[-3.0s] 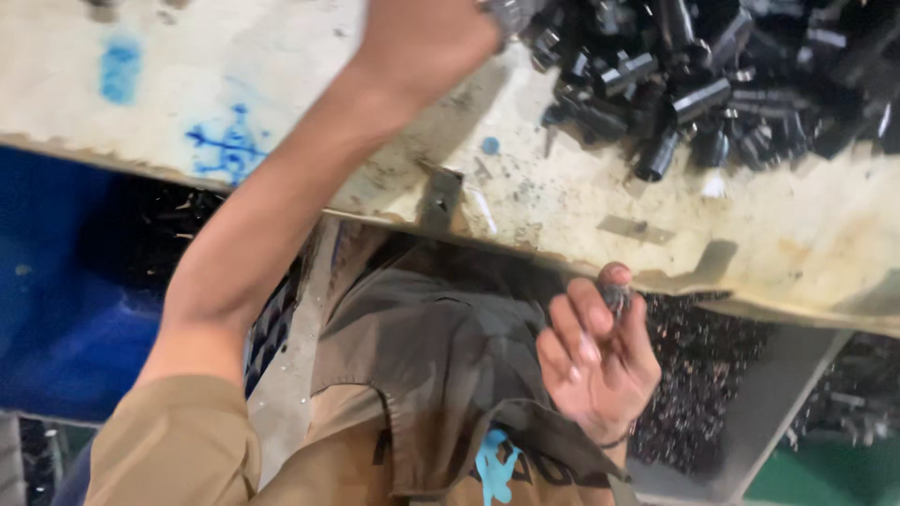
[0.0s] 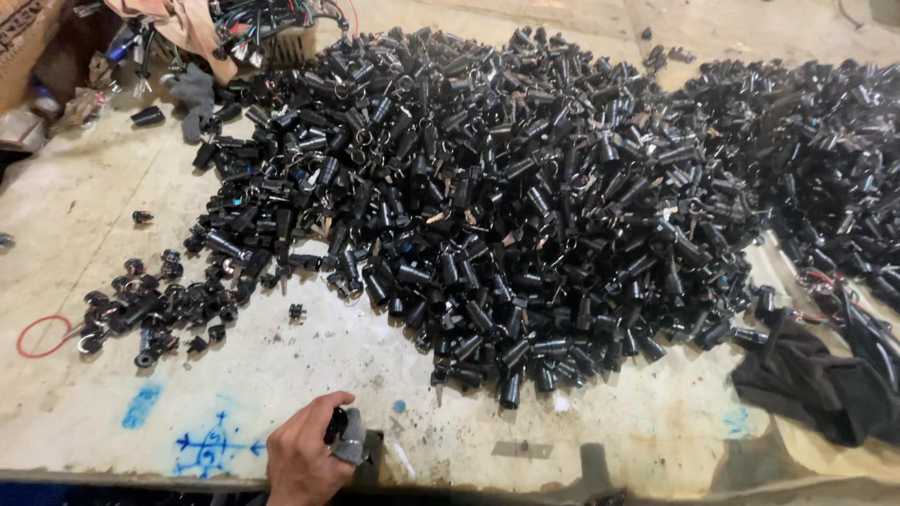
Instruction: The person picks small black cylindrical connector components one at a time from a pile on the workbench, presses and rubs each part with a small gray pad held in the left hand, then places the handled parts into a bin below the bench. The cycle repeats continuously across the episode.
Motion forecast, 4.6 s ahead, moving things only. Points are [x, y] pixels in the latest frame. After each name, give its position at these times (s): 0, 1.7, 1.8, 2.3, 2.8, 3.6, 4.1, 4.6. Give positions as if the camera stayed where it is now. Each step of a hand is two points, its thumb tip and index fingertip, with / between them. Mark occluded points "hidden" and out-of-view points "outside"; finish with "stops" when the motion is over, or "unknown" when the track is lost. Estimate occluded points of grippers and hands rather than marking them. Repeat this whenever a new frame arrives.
black lock barrel with keys: hidden hidden hidden hidden [353, 374] outside outside hidden
left hand: [348, 429]/[347, 398] outside outside unknown
right hand: [617, 472]/[621, 463] outside outside outside outside outside outside outside

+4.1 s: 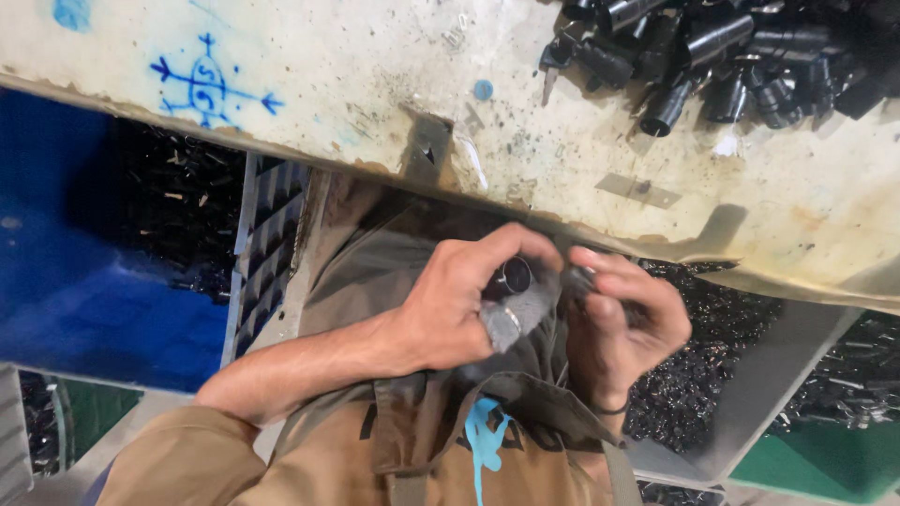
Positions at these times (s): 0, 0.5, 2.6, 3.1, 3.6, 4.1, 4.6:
black lock barrel with keys: hidden hidden hidden hidden [698, 44] [509, 307] hidden
small black switch insert: hidden hidden [582, 341] [555, 317] [556, 328] [580, 335] hidden
small black switch insert: hidden hidden hidden hidden hidden [618, 383] [548, 364]
left hand: [542, 300]/[549, 254] [476, 347]/[583, 235] unknown
right hand: [591, 301]/[602, 284] [529, 322]/[531, 304] [611, 351]/[605, 313] [582, 320]/[572, 306] [582, 330]/[578, 316] [585, 347]/[620, 338] [495, 347]/[501, 324]

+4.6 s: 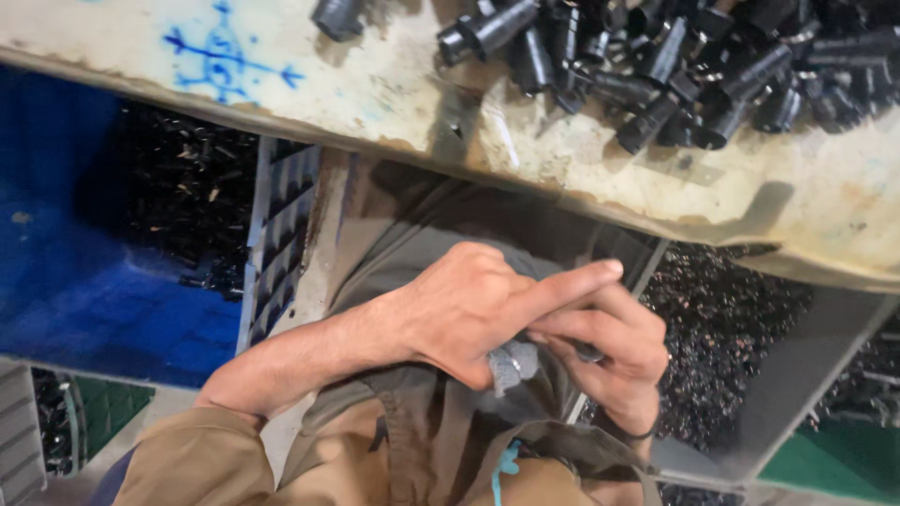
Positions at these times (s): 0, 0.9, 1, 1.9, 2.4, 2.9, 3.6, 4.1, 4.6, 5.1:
black lock barrel with keys: [337, 15] [354, 96] [358, 118] hidden hidden hidden hidden hidden hidden hidden
black lock barrel with keys: hidden hidden hidden [383, 111] [380, 73] [502, 280] [536, 326] hidden hidden hidden
small black switch insert: [588, 351] [603, 261] [609, 273] hidden hidden hidden hidden hidden hidden hidden
small black switch insert: hidden hidden hidden hidden [570, 274] [601, 302] [547, 314] hidden hidden hidden
small black switch insert: hidden hidden hidden hidden hidden hidden hidden hidden [599, 293] [642, 280]
right hand: [528, 335]/[536, 310] [627, 284]/[613, 241] [635, 289]/[623, 251] [522, 289]/[524, 260] [605, 272]/[552, 251] [624, 324]/[632, 285] [547, 318]/[562, 317] [573, 279]/[576, 241] [620, 303]/[589, 276] [653, 306]/[645, 278]

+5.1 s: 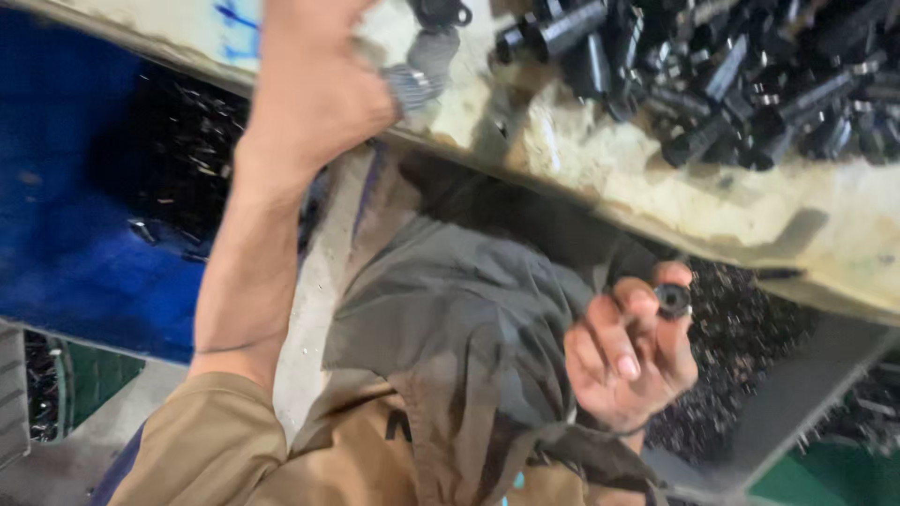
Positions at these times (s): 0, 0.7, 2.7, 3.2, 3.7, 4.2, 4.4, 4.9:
black lock barrel with keys: [437, 13] [562, 339] hidden hidden hidden hidden hidden hidden
black lock barrel with keys: hidden hidden outside [439, 237] [512, 225] [554, 325] [552, 340] [554, 334]
small black switch insert: [671, 299] [577, 327] hidden hidden hidden hidden hidden hidden
small black switch insert: hidden hidden [567, 301] [580, 282] [607, 279] [576, 331] [567, 331] [566, 328]
left hand: [397, 61]/[417, 13] [539, 379]/[615, 265] outside [501, 254]/[486, 239] [508, 255]/[523, 239] [567, 359]/[594, 261] [557, 374]/[613, 264] [549, 371]/[620, 267]
right hand: [680, 326]/[675, 297] [583, 341]/[601, 329] [598, 293]/[577, 260] [616, 272]/[580, 238] [631, 292]/[614, 248] [603, 347]/[620, 330] [578, 329]/[598, 325] [562, 331]/[582, 326]

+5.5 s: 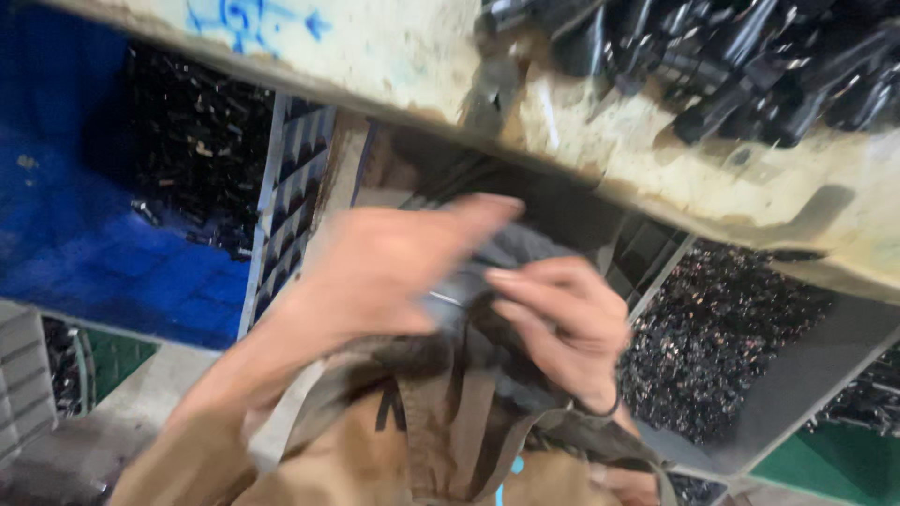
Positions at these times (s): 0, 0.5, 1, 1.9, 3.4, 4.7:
black lock barrel with keys: hidden hidden [511, 239] hidden [406, 202] hidden
small black switch insert: hidden [627, 280] [680, 300] hidden hidden hidden
left hand: [449, 287]/[494, 196] [481, 53]/outside [557, 282]/[559, 230] [272, 122]/[267, 93] [470, 212]/[449, 170] [503, 409]/[664, 306]
right hand: [533, 293]/[548, 268] [660, 294]/[633, 228] [665, 319]/[705, 259] [700, 275]/[722, 294] [861, 378]/[856, 370] [582, 374]/[590, 367]

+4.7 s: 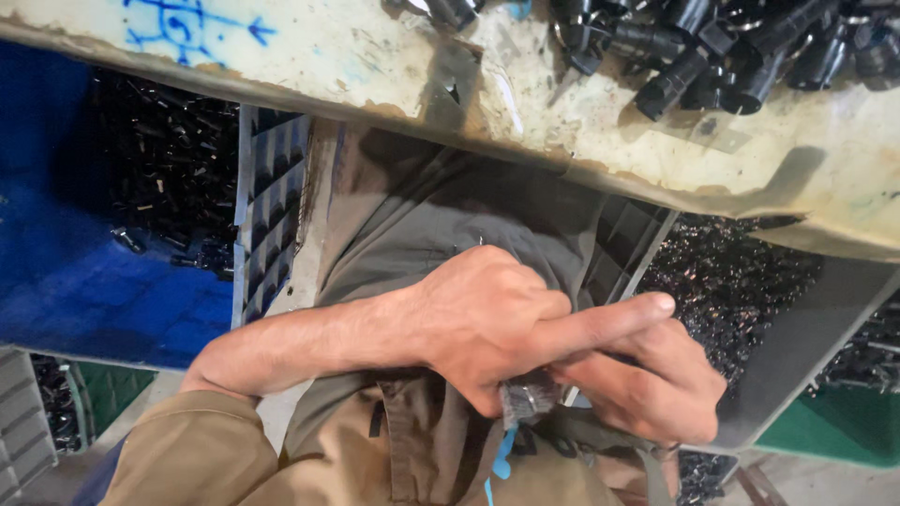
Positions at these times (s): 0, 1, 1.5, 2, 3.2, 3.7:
black lock barrel with keys: [450, 10] [450, 10] [320, 67] [528, 300] hidden hidden
small black switch insert: hidden [585, 238] [609, 260] [543, 291] hidden hidden
small black switch insert: hidden [591, 285] [596, 309] hidden [618, 254] [545, 283]
left hand: [493, 406]/[644, 284] [327, 156]/[292, 40] [451, 100]/[392, 55] [544, 340]/[581, 207] unknown
right hand: [570, 362]/[575, 355] [623, 225]/[590, 221] [643, 291]/[626, 266] [543, 298]/[566, 285] [665, 250]/[607, 235] [555, 301]/[578, 290]

